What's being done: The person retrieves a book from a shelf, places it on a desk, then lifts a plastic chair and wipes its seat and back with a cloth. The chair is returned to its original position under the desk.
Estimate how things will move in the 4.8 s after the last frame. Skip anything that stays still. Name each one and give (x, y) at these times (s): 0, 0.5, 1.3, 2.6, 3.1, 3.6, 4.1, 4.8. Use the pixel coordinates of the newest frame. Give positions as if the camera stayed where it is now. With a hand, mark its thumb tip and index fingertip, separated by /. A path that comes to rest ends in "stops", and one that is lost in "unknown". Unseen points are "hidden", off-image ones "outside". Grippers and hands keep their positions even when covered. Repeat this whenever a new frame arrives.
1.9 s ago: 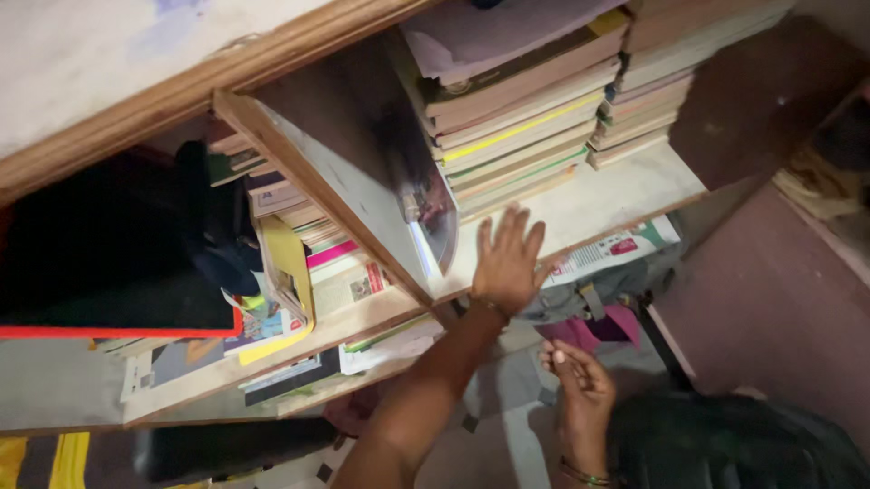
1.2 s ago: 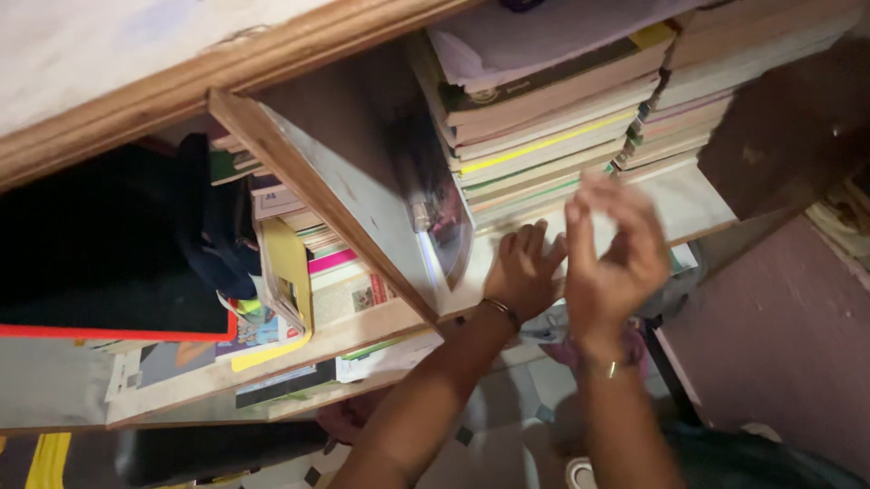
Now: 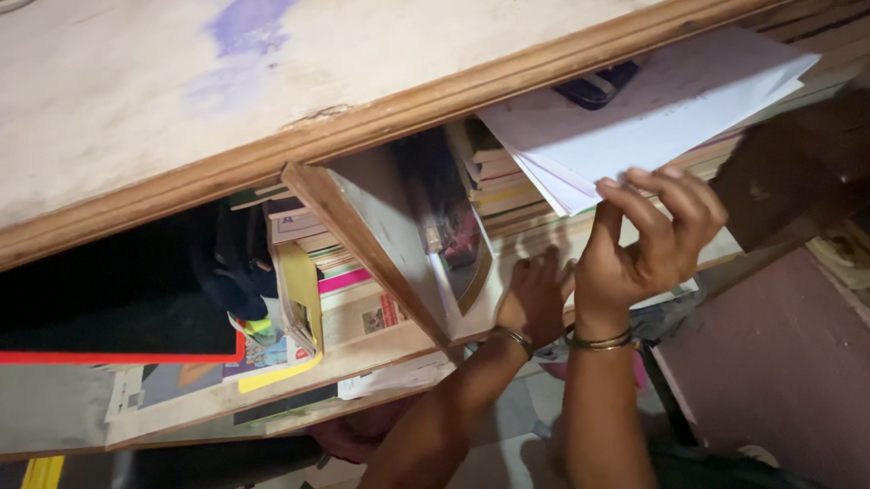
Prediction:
stack of white paper sheets: (646, 111) (636, 117) (639, 109) (575, 97) hidden hidden hidden hidden
left hand: (571, 306)/(571, 261) (569, 303)/(564, 260) (567, 309)/(570, 261) (575, 299)/(575, 262) (470, 402)/(474, 384) (290, 297)/(271, 274) (327, 204)/(325, 189) (289, 249)/(293, 227)
right hand: (605, 180)/(600, 187) (582, 202)/(585, 210) (580, 178)/(580, 151) (603, 294)/(636, 239) (442, 414)/(439, 375) (353, 296)/(362, 297) (346, 298)/(355, 295) (350, 306)/(357, 296)

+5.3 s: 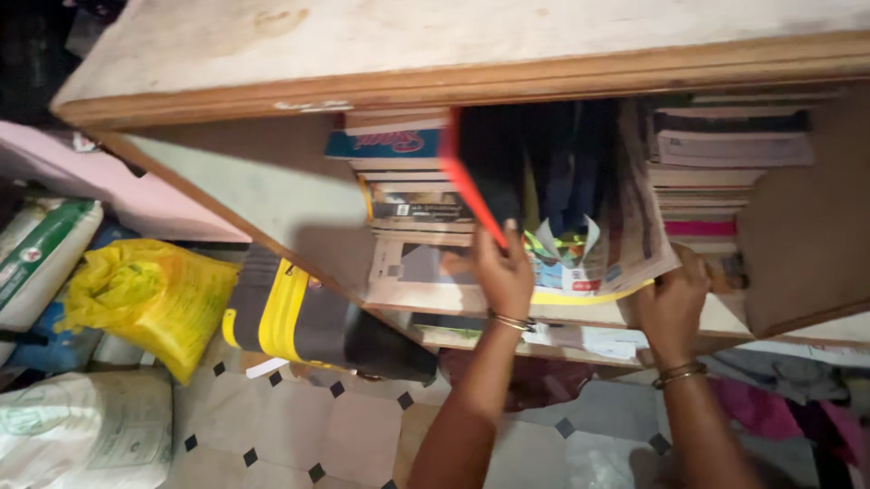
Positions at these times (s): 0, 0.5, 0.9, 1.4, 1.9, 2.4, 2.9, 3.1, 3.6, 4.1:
black slate with red frame: (485, 166) (611, 139) (593, 157) stops
teal book with pink lettering: (385, 141) (385, 141) (385, 141) (385, 141) (385, 141) (363, 121) (387, 137) stops
left hand: (514, 225)/(502, 216) (590, 249)/(566, 202) (458, 248)/(458, 248) (435, 255)/(429, 249) (431, 258)/(421, 218) (434, 259)/(422, 219) (432, 258)/(421, 219) (433, 260)/(421, 220) (436, 257)/(411, 219) (436, 257)/(410, 219)
right hand: (644, 265)/(653, 242) (637, 264)/(657, 236) (634, 266)/(663, 232) (678, 292)/(674, 286) (476, 157)/(492, 125) (442, 102)/(445, 89) (454, 133)/(465, 102) (462, 155)/(474, 131) (463, 192)/(473, 174) (459, 188)/(465, 176)

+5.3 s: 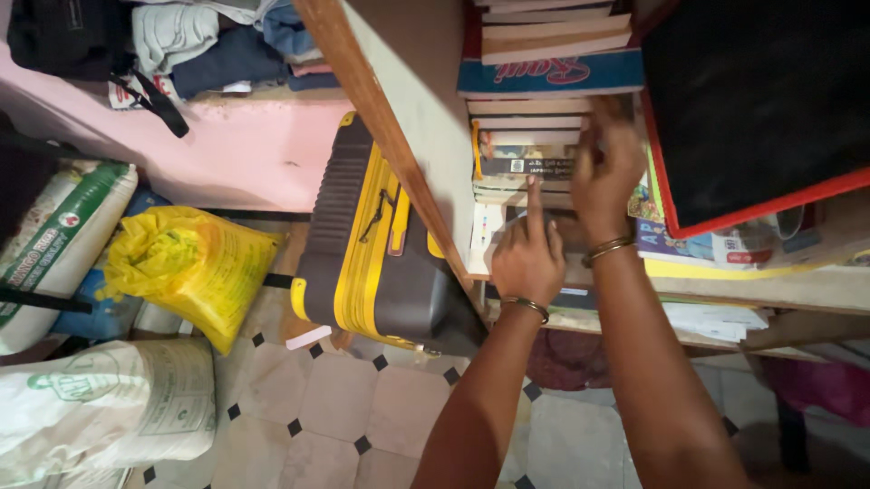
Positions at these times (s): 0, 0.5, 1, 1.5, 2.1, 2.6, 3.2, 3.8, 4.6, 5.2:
black slate with red frame: (761, 102) (761, 102) (761, 102) (761, 102) (761, 102) (761, 102) outside (688, 106) (677, 120) (677, 120)
left hand: (550, 226)/(529, 179) (552, 228)/(526, 179) (539, 230)/(508, 186) (533, 227)/(508, 183) (529, 232)/(515, 184) (531, 233)/(510, 185) (530, 231)/(517, 191) (538, 225)/(520, 197) (853, 32)/(841, 56) (795, 69)/(784, 71)
right hand: (589, 125)/(591, 98) (569, 141)/(578, 95) (556, 164)/(568, 107) (557, 196)/(567, 126) (530, 187)/(567, 130) (581, 275)/(599, 226) (756, 201)/(833, 146) (637, 206)/(657, 130) outside outside

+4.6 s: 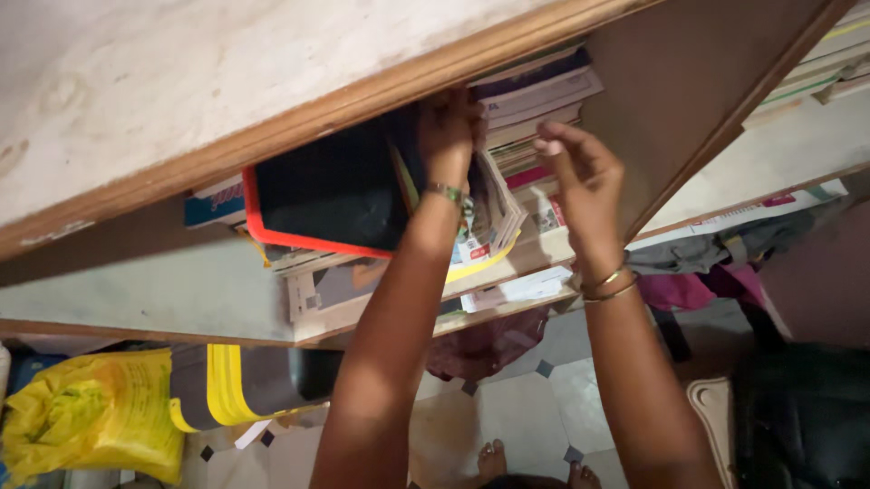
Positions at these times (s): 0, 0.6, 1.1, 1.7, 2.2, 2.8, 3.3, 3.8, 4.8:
blue-green book with man in suit and yellow back cover: hidden hidden (455, 124) (538, 272) (608, 364) outside outside outside outside
left hand: (465, 80)/(471, 94) (472, 97)/(473, 97) (441, 130)/(442, 110) (490, 356)/(489, 315) (550, 381)/(558, 357) (441, 418)/(475, 391) (462, 399)/(487, 381) (473, 254)/(485, 243) (464, 91)/(470, 85)
right hand: (550, 141)/(547, 125) (477, 115)/(484, 98) (473, 126)/(483, 99) (576, 253)/(579, 208) (645, 371)/(642, 329) unknown

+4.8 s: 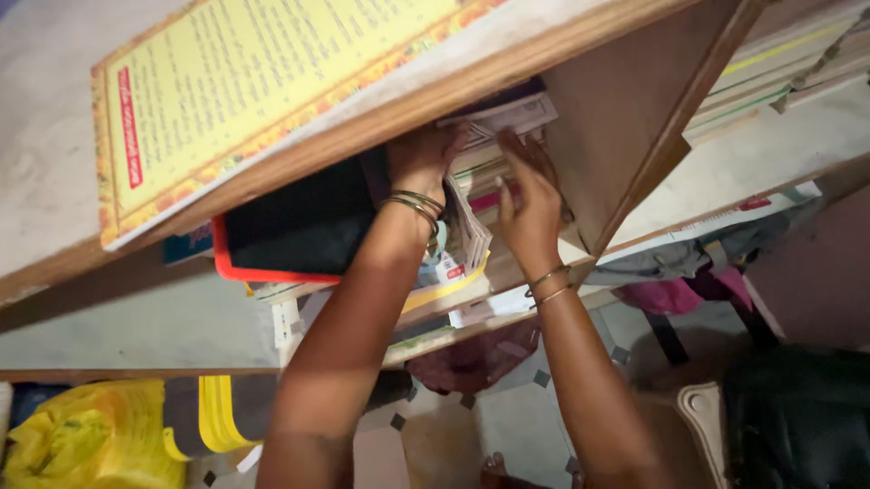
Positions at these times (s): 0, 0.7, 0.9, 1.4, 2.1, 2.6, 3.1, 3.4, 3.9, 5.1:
blue-green book with man in suit and yellow back cover: (285, 82) (285, 82) (285, 82) (285, 82) (285, 82) (285, 82) (285, 82) (285, 82) (261, 47) outside
purple book with gold emblem: (500, 98) hidden hidden hidden (503, 141) (489, 171) (480, 326) (389, 410) outside outside
left hand: (433, 113)/(439, 107) (427, 114)/(418, 105) (421, 107)/(410, 95) (414, 109)/(411, 101) (410, 138)/(437, 136) (441, 171)/(457, 178) (424, 423)/(423, 363) (358, 477)/(375, 407) outside outside
right hand: (505, 181)/(502, 139) (521, 156)/(509, 130) (505, 139)/(505, 128) (493, 137)/(493, 121) (521, 186)/(516, 191) (512, 139)/(509, 139) (574, 322)/(533, 308) (494, 411)/(501, 330) (150, 213)/(137, 193) outside

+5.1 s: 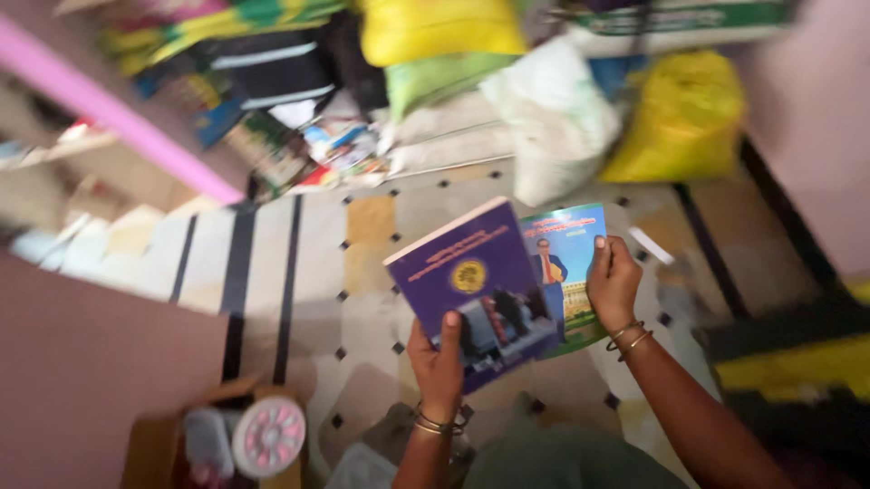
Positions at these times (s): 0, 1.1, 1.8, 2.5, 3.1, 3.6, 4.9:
blue-green book with man in suit and yellow back cover: (571, 276) hidden hidden hidden hidden outside outside
purple book with gold emblem: (473, 295) (245, 184) (107, 153) outside outside outside outside
left hand: (451, 316)/(450, 306) (242, 189)/(230, 198) (84, 155)/(94, 161) outside outside outside outside
right hand: (599, 241)/(596, 248) (241, 161)/(235, 162) (117, 135)/(118, 145) outside outside outside outside

